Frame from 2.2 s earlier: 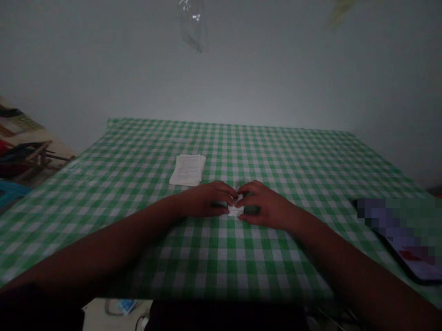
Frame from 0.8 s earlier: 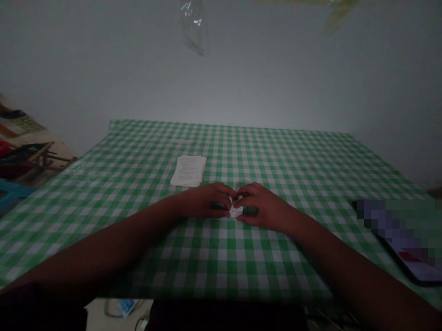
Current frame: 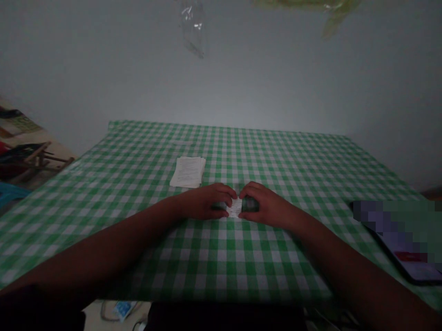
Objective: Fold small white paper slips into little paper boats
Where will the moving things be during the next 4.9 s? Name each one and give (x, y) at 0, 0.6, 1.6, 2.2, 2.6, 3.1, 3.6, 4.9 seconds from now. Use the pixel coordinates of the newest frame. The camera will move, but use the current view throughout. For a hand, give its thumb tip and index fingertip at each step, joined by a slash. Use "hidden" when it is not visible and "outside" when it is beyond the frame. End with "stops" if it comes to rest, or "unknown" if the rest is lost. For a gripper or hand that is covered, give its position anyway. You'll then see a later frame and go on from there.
right hand: (241, 215)/(240, 203) (241, 202)/(245, 198) (247, 199)/(251, 198) (241, 220)/(251, 220) (244, 213)/(253, 215) (246, 201)/(256, 205) (243, 213)/(252, 217) (245, 203)/(254, 208)

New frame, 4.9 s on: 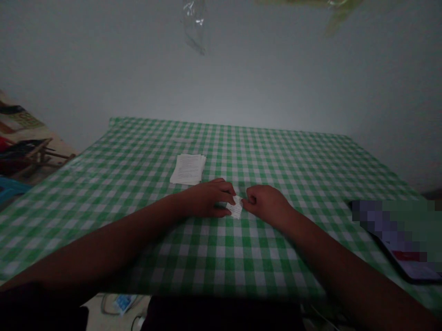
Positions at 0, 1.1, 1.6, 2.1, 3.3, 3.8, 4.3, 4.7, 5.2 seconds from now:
left hand: (228, 214)/(236, 209) (229, 215)/(237, 209) (228, 214)/(237, 209) (228, 215)/(237, 208) (229, 215)/(237, 204) (231, 210)/(234, 199) (222, 219)/(229, 205) (228, 214)/(226, 207) (225, 220)/(230, 207)
right hand: (244, 201)/(253, 206) (243, 210)/(252, 212) (240, 216)/(249, 216) (241, 216)/(250, 216) (238, 207)/(250, 211) (245, 196)/(244, 193) (231, 221)/(232, 201) (232, 214)/(234, 201) (233, 221)/(232, 203)

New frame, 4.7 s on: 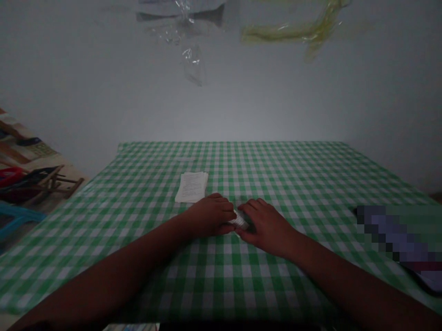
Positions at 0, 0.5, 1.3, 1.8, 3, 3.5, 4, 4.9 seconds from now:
left hand: (234, 230)/(231, 222) (232, 236)/(235, 222) (233, 228)/(236, 222) (231, 218)/(234, 219) (228, 220)/(240, 217) (232, 224)/(237, 221) (236, 227)/(235, 221) (236, 226)/(233, 220)
right hand: (238, 229)/(239, 216) (240, 237)/(237, 218) (245, 228)/(242, 220) (240, 227)/(237, 217) (251, 222)/(246, 223) (247, 227)/(246, 231) (245, 220)/(242, 216) (240, 216)/(241, 212)

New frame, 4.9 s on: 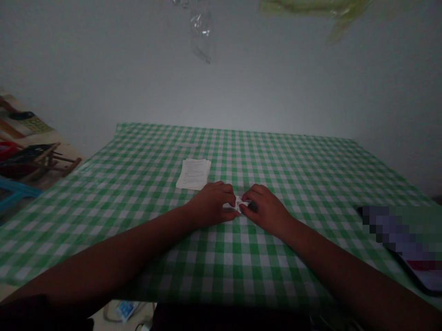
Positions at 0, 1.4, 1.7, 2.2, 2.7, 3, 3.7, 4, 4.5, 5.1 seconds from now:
left hand: (237, 216)/(234, 210) (227, 208)/(231, 203) (232, 208)/(229, 204) (232, 208)/(228, 203) (232, 209)/(233, 201) (232, 210)/(235, 201) (233, 210)/(234, 202) (232, 205)/(235, 202) (232, 209)/(238, 205) (233, 210)/(238, 203)
right hand: (241, 206)/(242, 203) (238, 232)/(233, 205) (238, 233)/(232, 205) (237, 232)/(233, 205) (237, 231)/(233, 205) (240, 226)/(234, 208) (251, 203)/(249, 197) (246, 201)/(246, 196) (240, 210)/(247, 207) (248, 199)/(257, 202)

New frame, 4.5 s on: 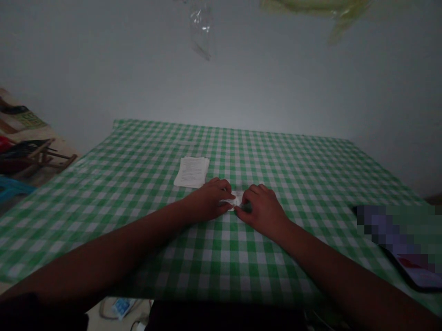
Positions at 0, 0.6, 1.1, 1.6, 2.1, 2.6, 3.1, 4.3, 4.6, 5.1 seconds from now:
left hand: (230, 207)/(235, 203) (231, 208)/(236, 201) (231, 208)/(237, 203) (228, 209)/(235, 205) (229, 209)/(236, 205) (228, 209)/(236, 205) (228, 209)/(236, 205) (222, 211)/(231, 205) (223, 212)/(230, 208) (223, 215)/(233, 207)
right hand: (238, 208)/(244, 206) (246, 198)/(254, 200) (247, 195)/(256, 200) (245, 198)/(253, 204) (247, 197)/(255, 202) (245, 197)/(255, 203) (242, 201)/(253, 207) (249, 211)/(234, 206) (248, 211)/(234, 203) (241, 213)/(235, 207)

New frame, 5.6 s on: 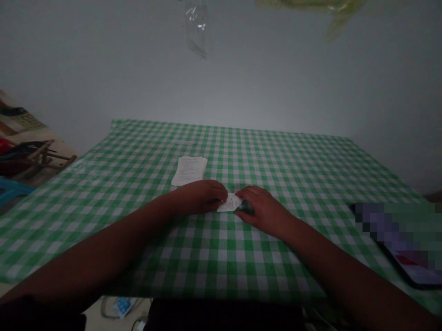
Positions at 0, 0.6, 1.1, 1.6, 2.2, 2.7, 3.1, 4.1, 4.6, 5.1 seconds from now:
left hand: (222, 205)/(227, 206) (220, 211)/(224, 211) (224, 212)/(235, 215) (225, 216)/(229, 215) (223, 217)/(226, 213) (223, 219)/(230, 209) (220, 213)/(232, 207) (228, 215)/(233, 213) (233, 216)/(233, 211) (230, 207)/(228, 201)
right hand: (238, 214)/(234, 198) (241, 216)/(239, 215) (241, 210)/(239, 204) (247, 208)/(238, 207) (249, 203)/(243, 197) (250, 196)/(249, 194) (249, 213)/(235, 204) (238, 206)/(236, 209) (236, 204)/(237, 206) (241, 211)/(229, 204)

